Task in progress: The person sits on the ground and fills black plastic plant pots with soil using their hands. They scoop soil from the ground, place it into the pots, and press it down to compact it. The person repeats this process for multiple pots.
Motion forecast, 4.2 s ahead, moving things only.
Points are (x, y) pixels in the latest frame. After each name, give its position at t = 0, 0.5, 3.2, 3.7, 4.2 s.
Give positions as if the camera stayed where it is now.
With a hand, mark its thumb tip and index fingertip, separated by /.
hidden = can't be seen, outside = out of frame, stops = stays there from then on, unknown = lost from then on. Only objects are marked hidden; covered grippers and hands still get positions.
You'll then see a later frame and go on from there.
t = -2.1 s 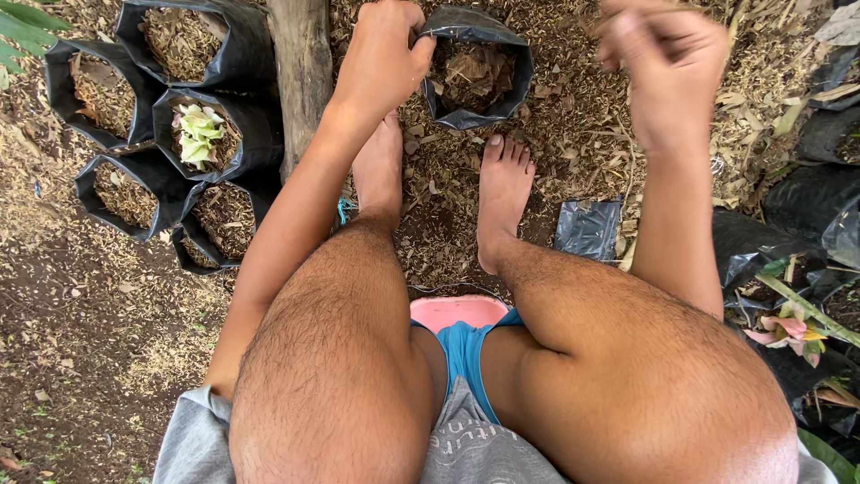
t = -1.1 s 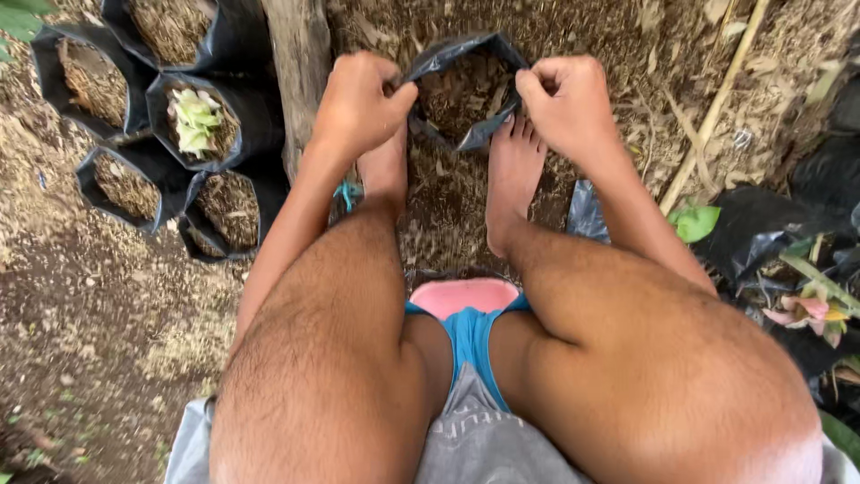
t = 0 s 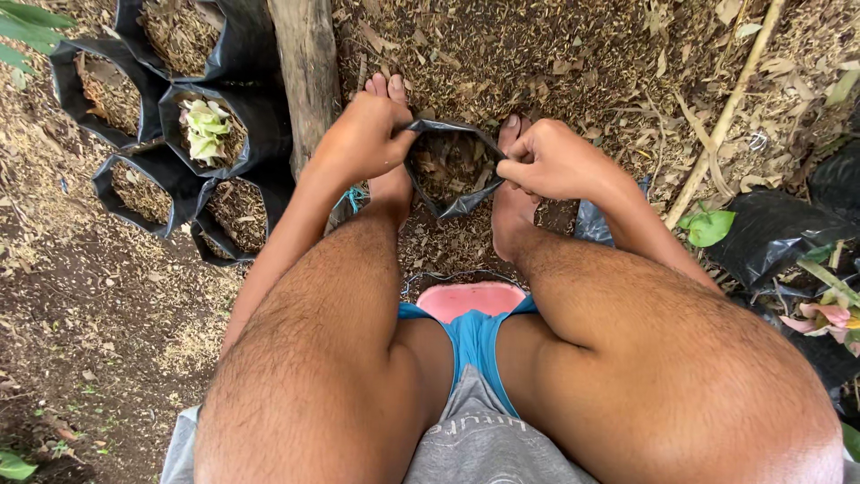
black plastic plant bag: (453, 167) (458, 145) (445, 156) (445, 147) (460, 126)
left hand: (413, 133)/(404, 133) (414, 111)/(414, 103) (400, 152)/(389, 154) (431, 181)/(418, 153) (421, 193)/(437, 166)
right hand: (506, 166)/(512, 177) (516, 133)/(522, 151) unknown

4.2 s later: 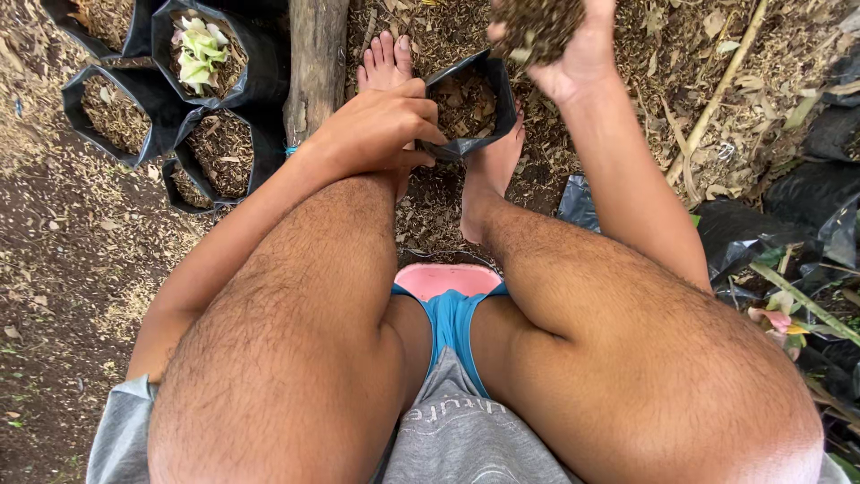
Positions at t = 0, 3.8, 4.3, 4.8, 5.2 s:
left hand: (418, 169)/(437, 145) (428, 97)/(432, 68) (437, 69)/(416, 58) (444, 40)/(425, 50) (436, 41)/(419, 53)

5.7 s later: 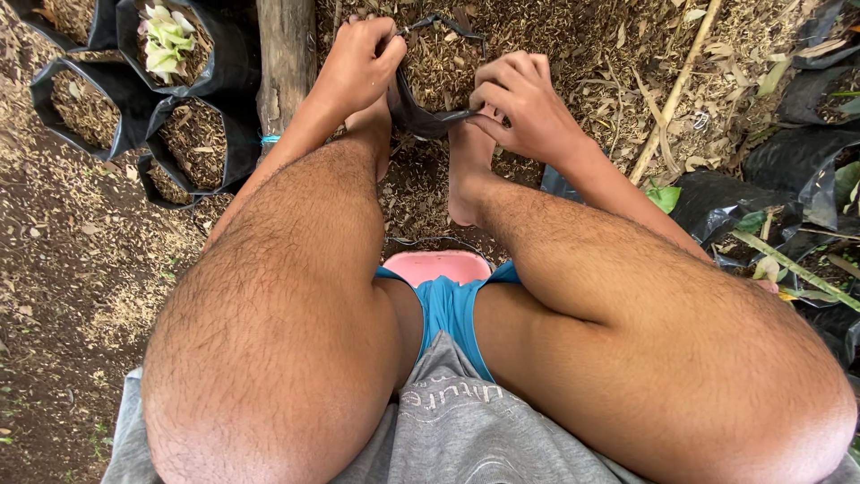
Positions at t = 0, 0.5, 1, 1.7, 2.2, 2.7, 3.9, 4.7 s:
black plastic plant bag: (441, 77) (463, 48) outside outside outside outside hidden outside
left hand: (397, 39)/(379, 53) (422, 1)/(401, 11) outside outside outside outside unknown
right hand: (476, 127)/(476, 103) (514, 77)/(503, 72) outside outside unknown

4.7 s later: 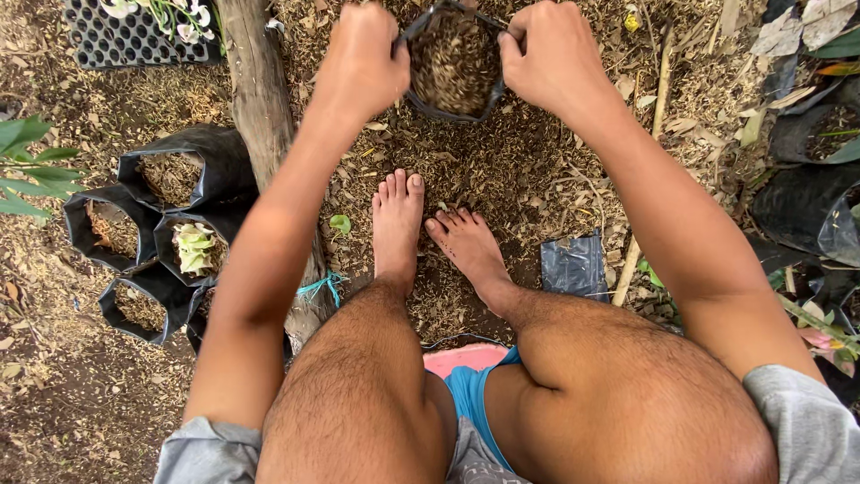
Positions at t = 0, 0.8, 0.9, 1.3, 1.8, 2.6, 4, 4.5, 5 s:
black plastic plant bag: (454, 62) (437, 58) (438, 53) (432, 52) (437, 54) (440, 56) (441, 78) (444, 68) (452, 65)
left hand: (399, 44)/(387, 54) (396, 4)/outside (397, 6)/(390, 11) (393, 1)/(387, 6) outside (396, 44)/(381, 39) (402, 11)/(402, 7) unknown
right hand: (505, 40)/(513, 50) (460, 67)/(410, 16) (455, 74)/(409, 21) (429, 56)/(419, 38) (475, 35)/(498, 28) (468, 40)/(444, 27) (443, 65)/(430, 58) (496, 61)/(506, 74) unknown

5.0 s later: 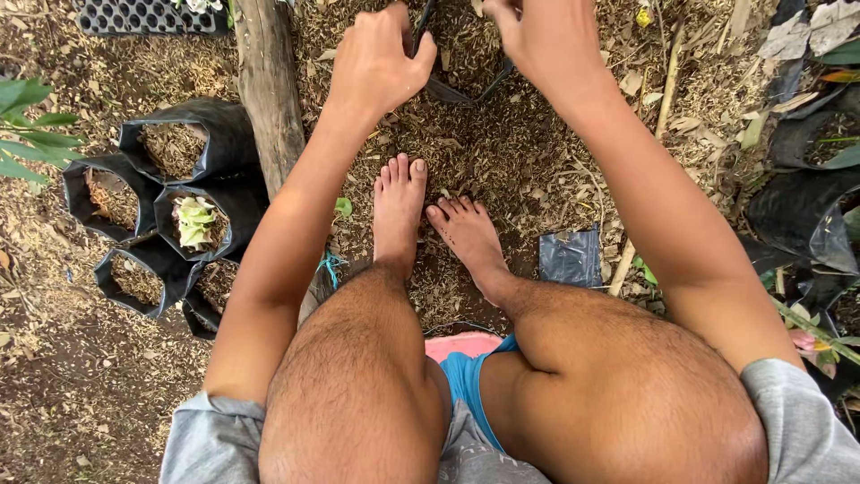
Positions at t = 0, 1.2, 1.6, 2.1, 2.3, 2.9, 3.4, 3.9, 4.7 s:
black plastic plant bag: (465, 51) (444, 67) (430, 50) (431, 66) (442, 62) (470, 47) (467, 26) (470, 26) (466, 42)
left hand: (424, 34)/(402, 39) (416, 25)/(398, 40) (428, 16)/(422, 14) (408, 9)/outside (425, 5)/outside (428, 45)/(407, 50) outside outside (431, 7)/(429, 0)

